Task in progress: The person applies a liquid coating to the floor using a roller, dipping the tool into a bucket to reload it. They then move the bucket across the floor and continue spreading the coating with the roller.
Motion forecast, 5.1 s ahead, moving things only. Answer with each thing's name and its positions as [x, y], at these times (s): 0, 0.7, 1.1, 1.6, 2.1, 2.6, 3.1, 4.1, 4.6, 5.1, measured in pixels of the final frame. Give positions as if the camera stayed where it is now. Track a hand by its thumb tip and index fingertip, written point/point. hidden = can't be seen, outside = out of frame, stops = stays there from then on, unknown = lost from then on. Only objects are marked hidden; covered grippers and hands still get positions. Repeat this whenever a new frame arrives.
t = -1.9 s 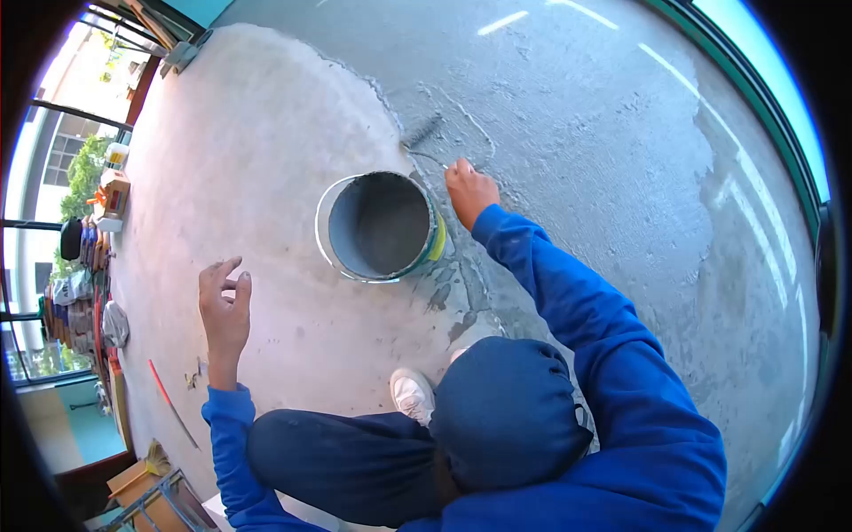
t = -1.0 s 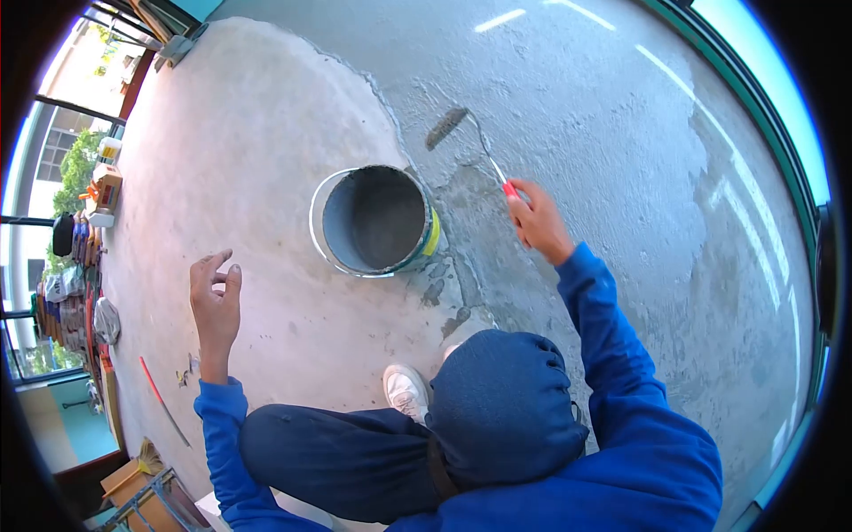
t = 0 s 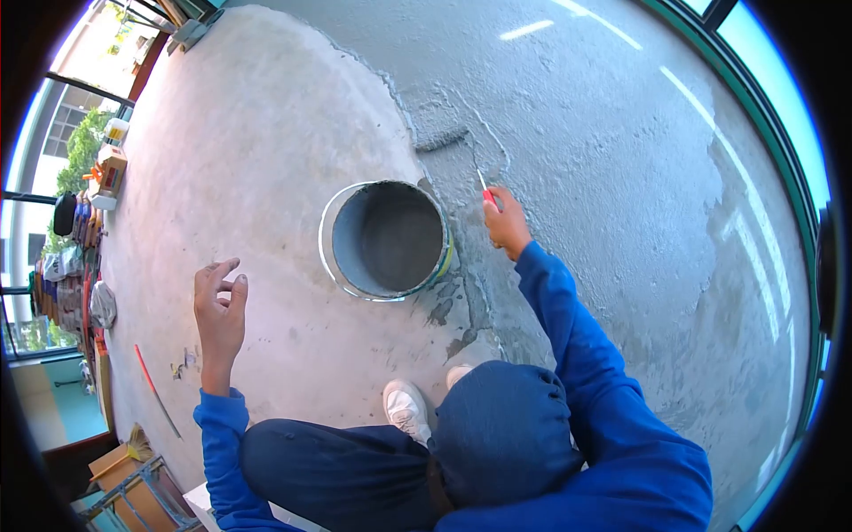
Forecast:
small paint roller with red handle: [473, 154] [424, 79] [443, 85] [461, 118] [525, 234] [467, 148] [451, 88] [525, 172] [475, 85] [586, 262]
left hand: [240, 278]/[236, 260] [240, 282]/[238, 267] [240, 280]/[238, 265] [229, 288]/[227, 270] [236, 276]/[234, 257] [227, 286]/[224, 268] [225, 297]/[222, 278] [247, 274]/[245, 253] [237, 288]/[235, 268] [271, 263]/[268, 240]
right hand: [485, 197]/[486, 188] [436, 102]/[434, 102] [463, 108]/[460, 108] [493, 151]/[491, 144] [548, 298]/[546, 286] [482, 188]/[481, 182] [468, 110]/[466, 110] [548, 216]/[547, 209] [494, 105]/[493, 108] [606, 324]/[606, 312]

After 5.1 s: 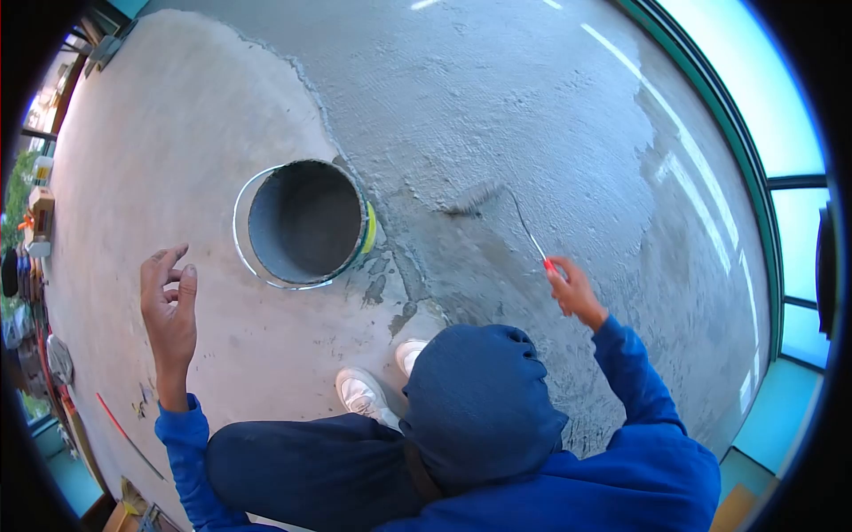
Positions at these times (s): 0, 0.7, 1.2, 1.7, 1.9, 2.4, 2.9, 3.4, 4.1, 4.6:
small paint roller with red handle: [518, 215] [426, 88] [382, 41] [505, 193] [550, 263] [534, 238] [402, 126] [458, 235] [410, 186] [461, 242]
bucket with yellow label and white handle: [307, 223] [310, 222] [289, 247] stops
left hand: [188, 269]/[182, 245] [244, 209]/[256, 220] [234, 222]/[243, 239] [213, 195]/[216, 204] [178, 177]/[174, 178] [142, 271]/[138, 272] [132, 286]/[128, 285] [145, 274]/[143, 275] [141, 290]/[140, 292] [143, 286]/[142, 289]
right hand: [550, 274]/[548, 263] [462, 117]/[458, 118] [400, 59]/[398, 63] [540, 249]/[537, 240] [577, 320]/[575, 308] [562, 297]/[560, 284] [425, 160]/[424, 156] [486, 298]/[487, 286] [441, 241]/[446, 222] [495, 301]/[496, 283]

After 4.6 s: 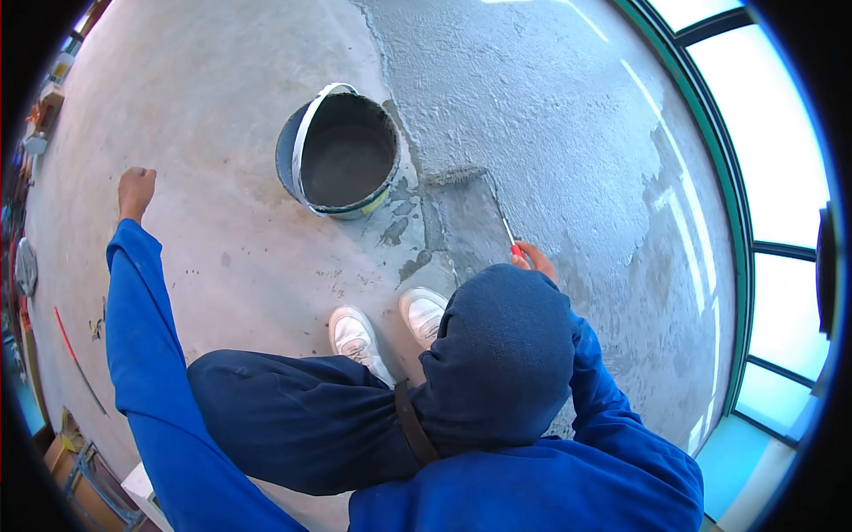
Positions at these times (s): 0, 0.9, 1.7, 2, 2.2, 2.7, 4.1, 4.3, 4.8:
small paint roller with red handle: [495, 199] [434, 170] [439, 191] [447, 228] [438, 175] [438, 143] [465, 221] [478, 257] [508, 196]
left hand: [150, 171]/[146, 176] [153, 172]/[149, 183] [165, 168]/[160, 177] [165, 172]/[161, 180] [167, 165]/[163, 173] [156, 175]/[152, 183] [158, 173]/[153, 181] [155, 180]/[150, 186] [161, 171]/[156, 180]
right hand: [516, 259]/[518, 244] [484, 231]/[479, 204] [485, 258]/[483, 229] [497, 299]/[496, 269] [482, 236]/[479, 211] [482, 184]/[474, 168] [509, 284]/[505, 263] [516, 311]/[511, 289] [533, 266]/[526, 258]

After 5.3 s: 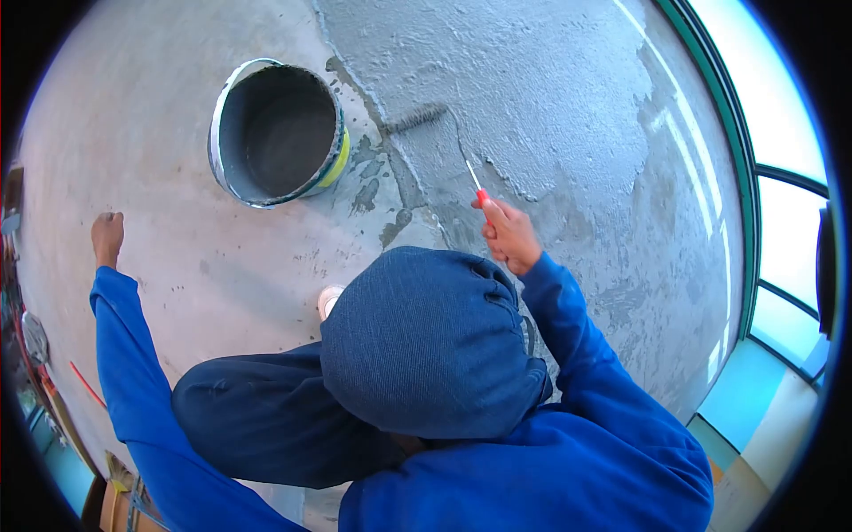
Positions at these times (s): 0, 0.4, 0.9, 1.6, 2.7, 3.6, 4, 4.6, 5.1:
small paint roller with red handle: [461, 144] [485, 186] [495, 139] [551, 173] [555, 189] [571, 156] [607, 214] [476, 23] [560, 150]
left hand: [116, 213]/[115, 220] [119, 209]/[117, 216] [114, 216]/[113, 223] [113, 211]/[111, 218] [110, 200]/[107, 206] [104, 209]/[102, 213] [109, 199]/[106, 202] [98, 223]/[97, 230] [111, 205]/[110, 215]
right hand: [491, 208]/[477, 213] [513, 257]/[510, 254] [529, 195]/[519, 202] [586, 230]/[572, 240] [586, 244]/[577, 251] [602, 206]/[593, 216] [633, 260]/[624, 270] [513, 53]/[508, 71] [592, 203]/[583, 216]

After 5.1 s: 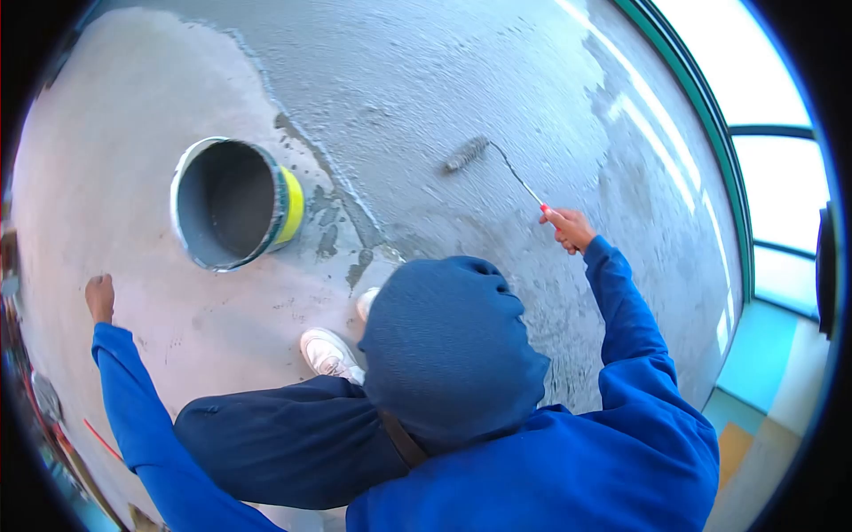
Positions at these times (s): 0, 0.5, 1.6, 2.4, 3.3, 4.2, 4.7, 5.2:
small paint roller with red handle: [507, 164] [533, 183] [506, 209] [346, 66] [426, 193] [422, 204] [444, 230] [386, 154]
left hand: [104, 274]/[105, 283] [106, 275]/[107, 284] [103, 277]/[102, 278] [100, 302]/[100, 306] [106, 289]/[107, 293] [105, 283]/[106, 290] [105, 296]/[107, 305] [103, 297]/[104, 301]
right hand: [548, 209]/[543, 224] [568, 229]/[562, 244] [538, 266]/[535, 276] [370, 90]/[369, 109] [455, 252]/[460, 251] [453, 264]/[457, 266] [477, 288]/[480, 289] [418, 211]/[420, 221]

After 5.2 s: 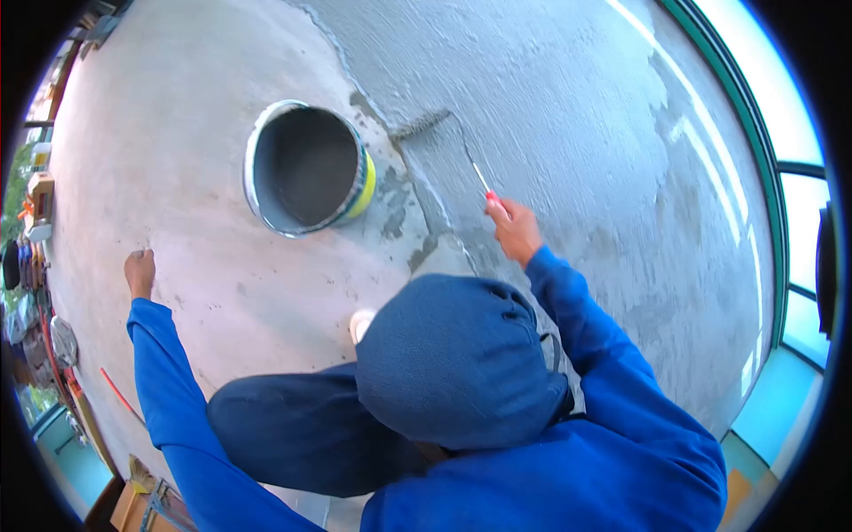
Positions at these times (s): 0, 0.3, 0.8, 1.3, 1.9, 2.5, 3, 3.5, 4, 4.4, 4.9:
small paint roller with red handle: [465, 144] [462, 155] [398, 59] [422, 101] outside [372, 21] outside [373, 24] outside [375, 28] [381, 38]
left hand: [146, 250]/[146, 254] [151, 256]/[151, 261] [160, 252]/[159, 257] [163, 242]/[161, 245] [170, 255]/[168, 257] [168, 251]/[166, 254] [172, 255]/[169, 257] [166, 241]/[163, 245] [166, 258]/[164, 261] [163, 247]/[161, 251] [164, 244]/[162, 247]
right hand: [492, 205]/[490, 215] [488, 215]/[488, 223] [416, 102]/[425, 113] [446, 156]/[446, 172] [356, 14]/[356, 30] [393, 51]/[399, 67] [336, 7]/[338, 11] [405, 52]/[409, 66] [350, 19]/[352, 30] [401, 62]/[408, 78] [405, 74]/[411, 90]

